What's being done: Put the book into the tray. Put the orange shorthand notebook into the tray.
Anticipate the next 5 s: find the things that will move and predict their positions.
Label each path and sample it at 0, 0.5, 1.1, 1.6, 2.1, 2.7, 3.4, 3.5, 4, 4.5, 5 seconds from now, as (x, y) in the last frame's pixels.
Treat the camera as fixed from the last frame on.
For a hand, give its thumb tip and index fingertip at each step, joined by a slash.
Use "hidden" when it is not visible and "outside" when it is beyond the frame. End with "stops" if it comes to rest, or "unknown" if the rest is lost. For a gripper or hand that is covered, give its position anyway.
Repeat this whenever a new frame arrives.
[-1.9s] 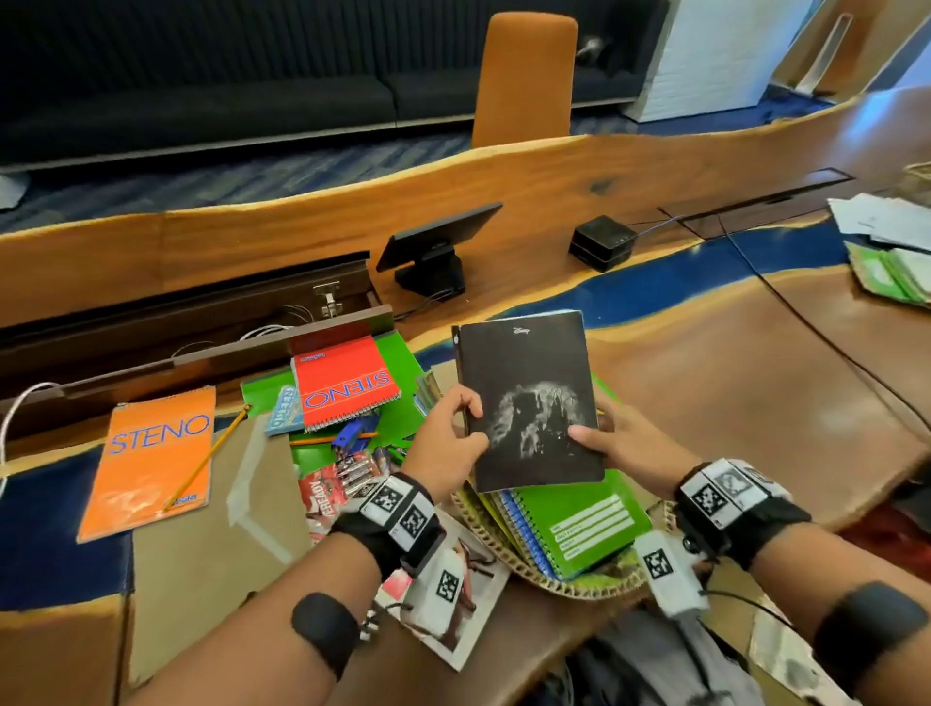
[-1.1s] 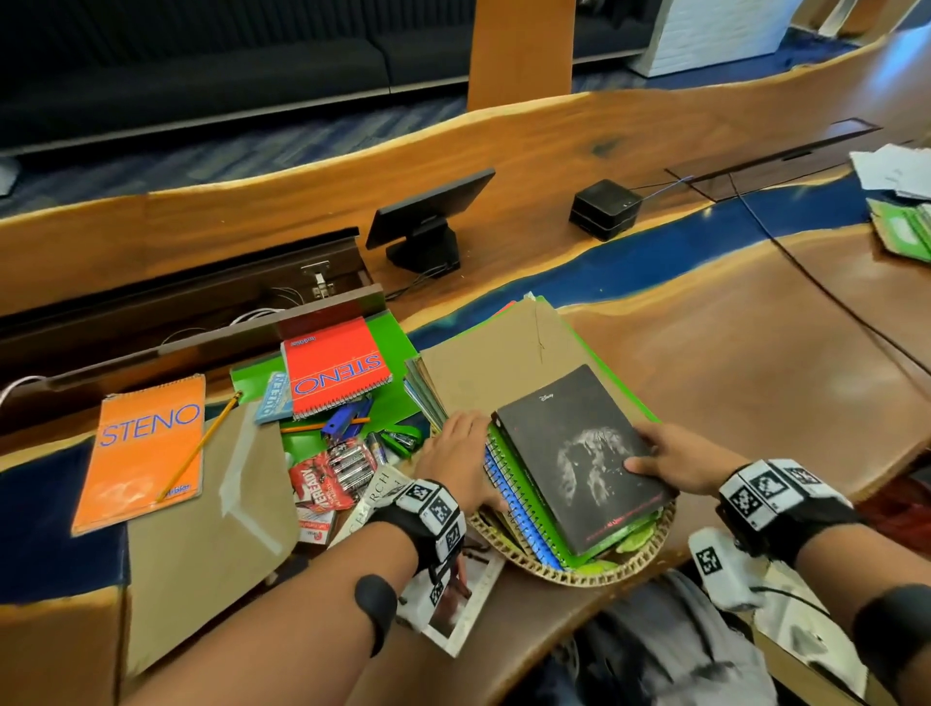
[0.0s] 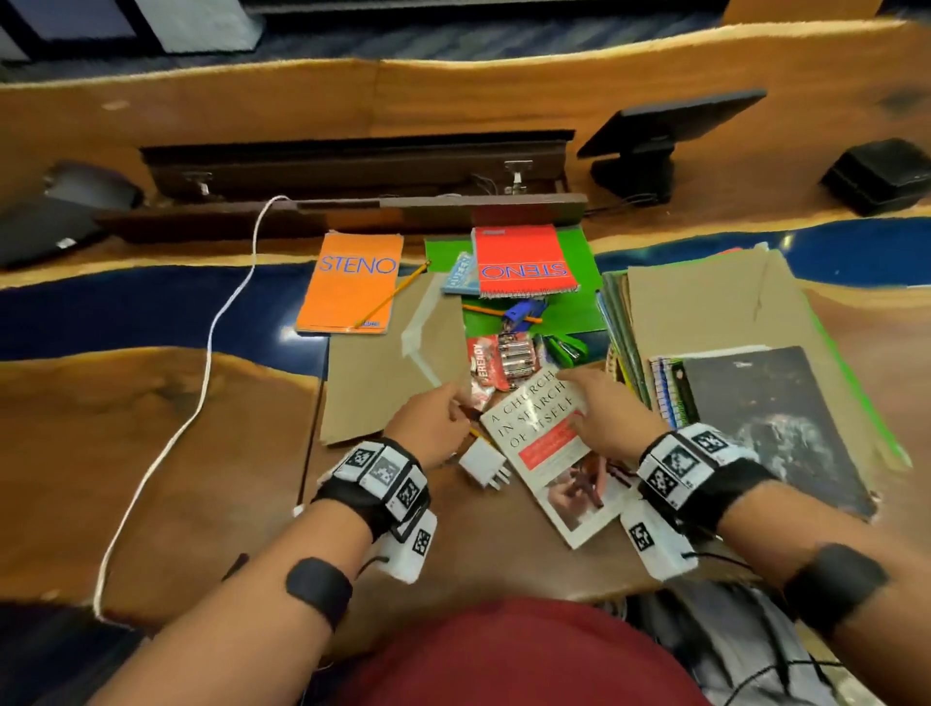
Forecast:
white paperback book: (556, 456) (550, 456) (549, 461) (543, 414) (616, 350) (744, 425) (723, 442) (718, 436) (763, 394) stops
left hand: (461, 418)/(475, 410) (495, 469)/(511, 437) (497, 449)/(481, 432) (509, 436)/(501, 391) (569, 373)/(572, 329) (734, 442)/(724, 400) (714, 421)/(701, 369) (670, 402)/(674, 375) (410, 399)/(425, 376) (311, 351)/(311, 337) (310, 321)/(287, 314)
right hand: (576, 418)/(556, 374) (569, 428)/(551, 367) (552, 411)/(552, 394) (566, 377)/(568, 358) (672, 353)/(679, 310) (827, 423)/(842, 371) (790, 407)/(782, 350) (744, 378)/(735, 333) (494, 376)/(473, 365) (404, 354)/(381, 339) (394, 350)/(379, 318)

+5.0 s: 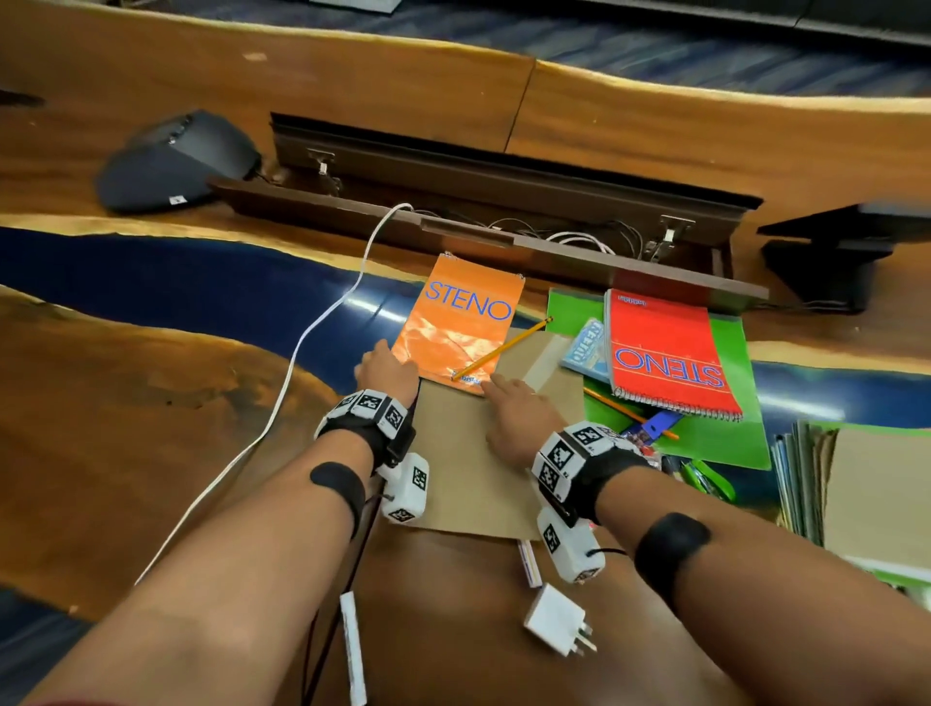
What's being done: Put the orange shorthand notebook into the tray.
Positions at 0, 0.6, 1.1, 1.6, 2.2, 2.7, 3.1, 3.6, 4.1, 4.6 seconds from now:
white paperback book: outside outside outside outside outside outside (913, 685) outside outside outside
orange steno notebook: (458, 320) (457, 335) (449, 332) (495, 312) (750, 438) (845, 464) (807, 461) (839, 470) (928, 523) (926, 638)
left hand: (406, 362)/(381, 344) (422, 367)/(397, 362) (414, 354)/(397, 312) (439, 357)/(449, 298) (719, 505)/(726, 453) (758, 508)/(813, 491) (729, 505)/(776, 481) (750, 508)/(803, 496) (844, 564)/(889, 554) (868, 699)/(914, 665)
right hand: (494, 427)/(483, 379) (493, 439)/(483, 415) (515, 436)/(502, 399) (552, 472)/(550, 423) (822, 482)/(850, 465) outside/(920, 542) (877, 538)/(880, 590) (875, 558)/(874, 577) outside outside

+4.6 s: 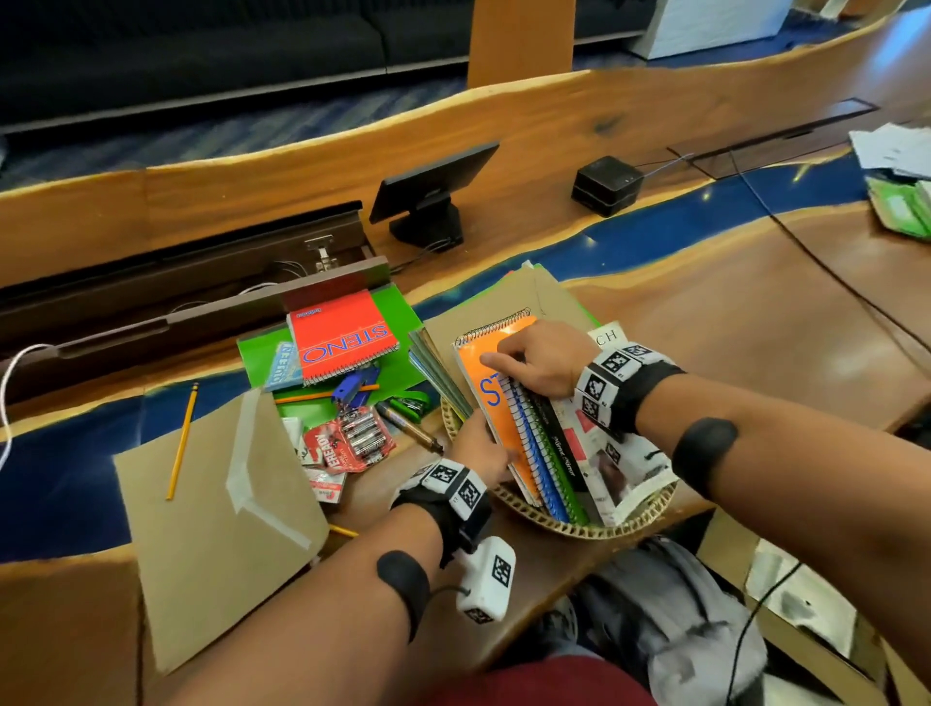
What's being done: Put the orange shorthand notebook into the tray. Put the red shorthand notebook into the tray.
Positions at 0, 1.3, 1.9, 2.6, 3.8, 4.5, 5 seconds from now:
white paperback book: (617, 440) (562, 432) stops
orange steno notebook: (502, 400) (467, 361) stops
red steno notebook: (342, 335) (342, 335) (342, 335) (332, 334) (310, 318) (387, 371) (374, 396)
left hand: (518, 457)/(518, 420) (467, 455)/(458, 385) (393, 437)/(412, 413) (276, 503)/(285, 474) (286, 379)/(269, 342) (340, 369)/(343, 346) (328, 392)/(331, 377)
right hand: (483, 354)/(527, 370) (565, 387)/(559, 350) (425, 368)/(408, 352) (330, 357)/(350, 344) (375, 265)/(358, 266) (434, 274)/(432, 268) (459, 362)/(488, 383)

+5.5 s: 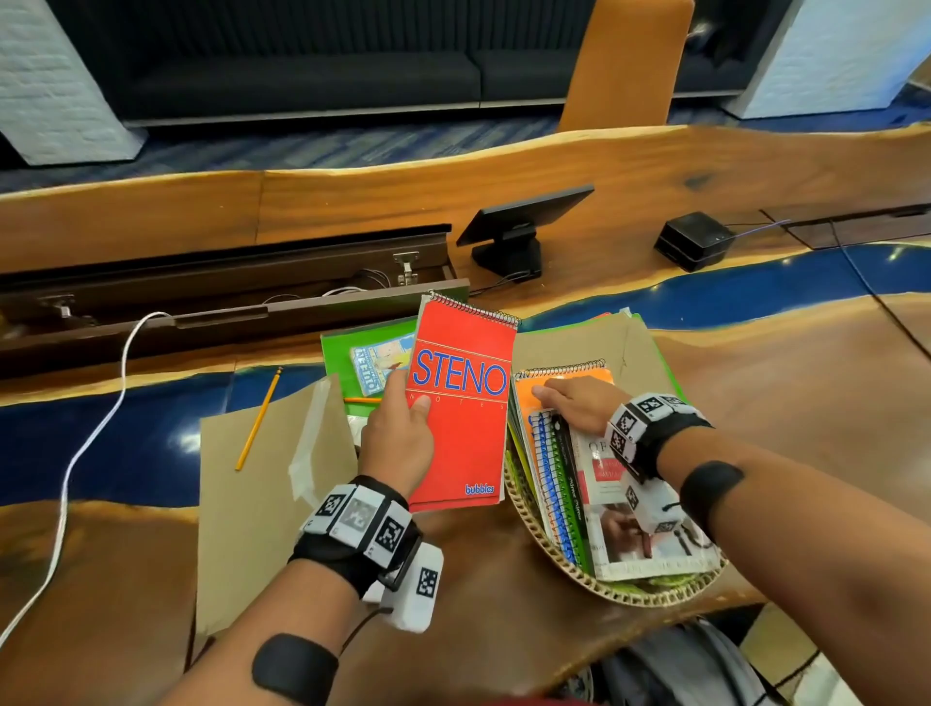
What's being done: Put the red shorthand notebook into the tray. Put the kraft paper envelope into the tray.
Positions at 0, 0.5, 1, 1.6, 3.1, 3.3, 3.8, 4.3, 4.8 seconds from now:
white paperback book: (640, 492) (653, 494) (671, 494) (678, 494) (636, 481) (627, 476) stops
red steno notebook: (458, 402) (506, 340) (517, 334) (572, 428) (554, 392) stops
left hand: (421, 390)/(423, 379) (464, 346)/(468, 336) (484, 341)/(480, 328) (546, 447)/(564, 431) (549, 467)/(544, 419) (543, 481)/(543, 441) (542, 471)/(542, 444) (318, 517)/(332, 498) (196, 596)/(198, 573)
right hand: (535, 389)/(545, 408) (556, 383)/(575, 420) (582, 383)/(607, 416) (581, 380)/(612, 417) (551, 373)/(546, 385) (611, 383)/(591, 375) (602, 403)/(594, 363) (435, 492)/(421, 487) (368, 563)/(370, 549)

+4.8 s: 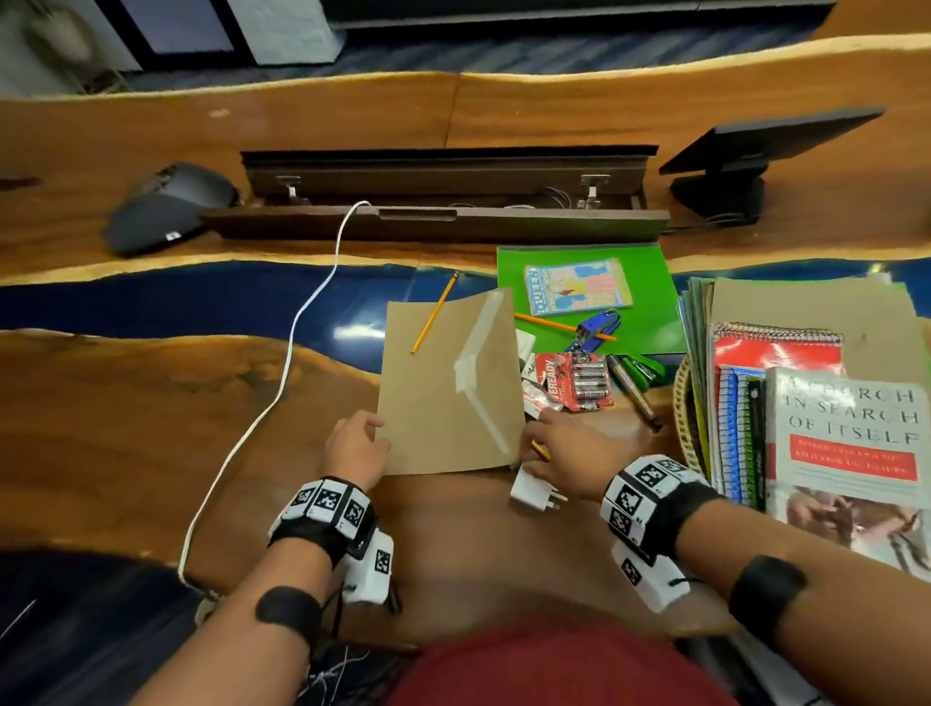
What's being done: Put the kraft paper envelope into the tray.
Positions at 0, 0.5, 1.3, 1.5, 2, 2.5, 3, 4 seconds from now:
red steno notebook: (777, 357) (777, 357) (777, 357) (777, 357) (777, 357) (777, 357) (788, 351) (825, 348)
taped kraft paper envelope: (449, 384) (445, 384) (531, 380) (550, 377) (561, 340) (609, 346) (623, 254) (750, 219)
left hand: (381, 443)/(383, 426) (369, 477)/(369, 463) (467, 421)/(470, 438) (496, 425)/(489, 416) (496, 370)/(486, 345) (541, 385)/(545, 354) (552, 310)/(565, 274) (694, 288)/(701, 250)
right hand: (524, 464)/(527, 453) (511, 424)/(515, 406) (613, 360)/(612, 344) (632, 366)/(631, 352) (719, 326)/(709, 323) (717, 313)/(727, 326) (750, 304)/(741, 323) (791, 315)/(814, 336)

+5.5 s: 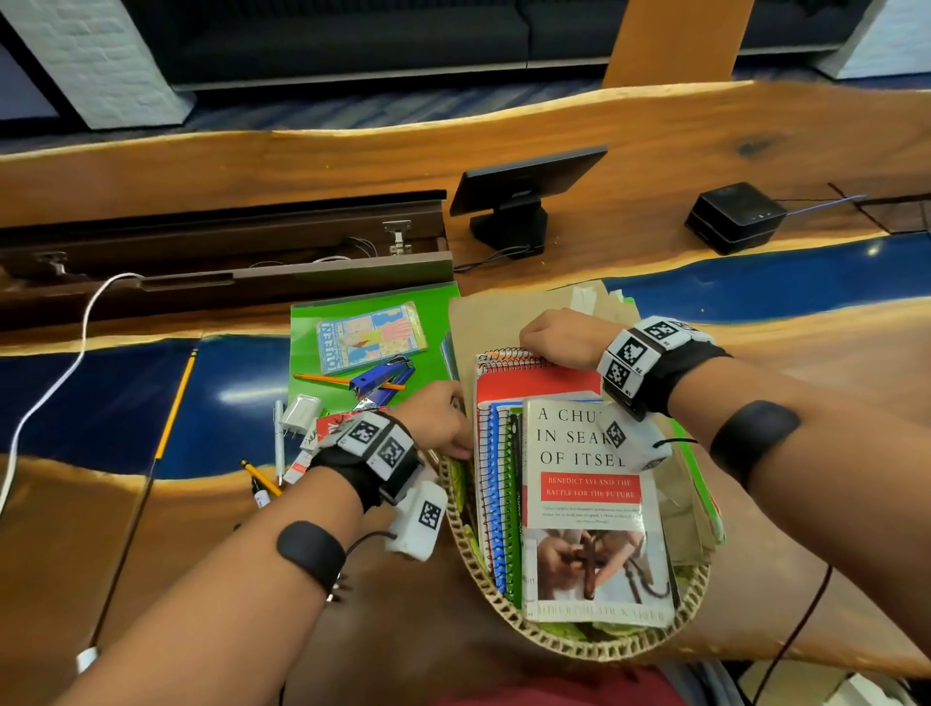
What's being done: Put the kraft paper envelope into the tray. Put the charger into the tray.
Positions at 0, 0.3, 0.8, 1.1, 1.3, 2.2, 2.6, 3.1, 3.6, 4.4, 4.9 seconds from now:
red steno notebook: (531, 378) (532, 378) (535, 385) (538, 385) (537, 385) (533, 384) (527, 388) (555, 384) stops
taped kraft paper envelope: (527, 328) (529, 326) (532, 332) (537, 329) (534, 328) (535, 330) (537, 345) stops
white plug charger: (312, 581) (312, 581) (312, 581) (312, 581) (312, 581) (312, 581) (312, 581) (312, 581) (312, 581) (317, 568) (377, 521)
left hand: (476, 437)/(481, 409) (480, 383)/(483, 376) (502, 401)/(497, 385) (513, 411)/(502, 413) (503, 421)/(494, 423) (477, 373)/(485, 384) (465, 415)/(464, 385) (266, 459)/(277, 452) (95, 591)/(102, 591) (191, 597)/(178, 580) (248, 504)/(245, 493)
right hand: (528, 342)/(549, 353) (532, 342)/(548, 356) (535, 347)/(550, 361) (536, 347)/(549, 360) (534, 346)/(556, 353) (534, 348)/(551, 364) (533, 353)/(526, 356) (351, 392)/(339, 395) (254, 596)/(263, 545) (298, 593)/(291, 554) (365, 544)/(356, 508)

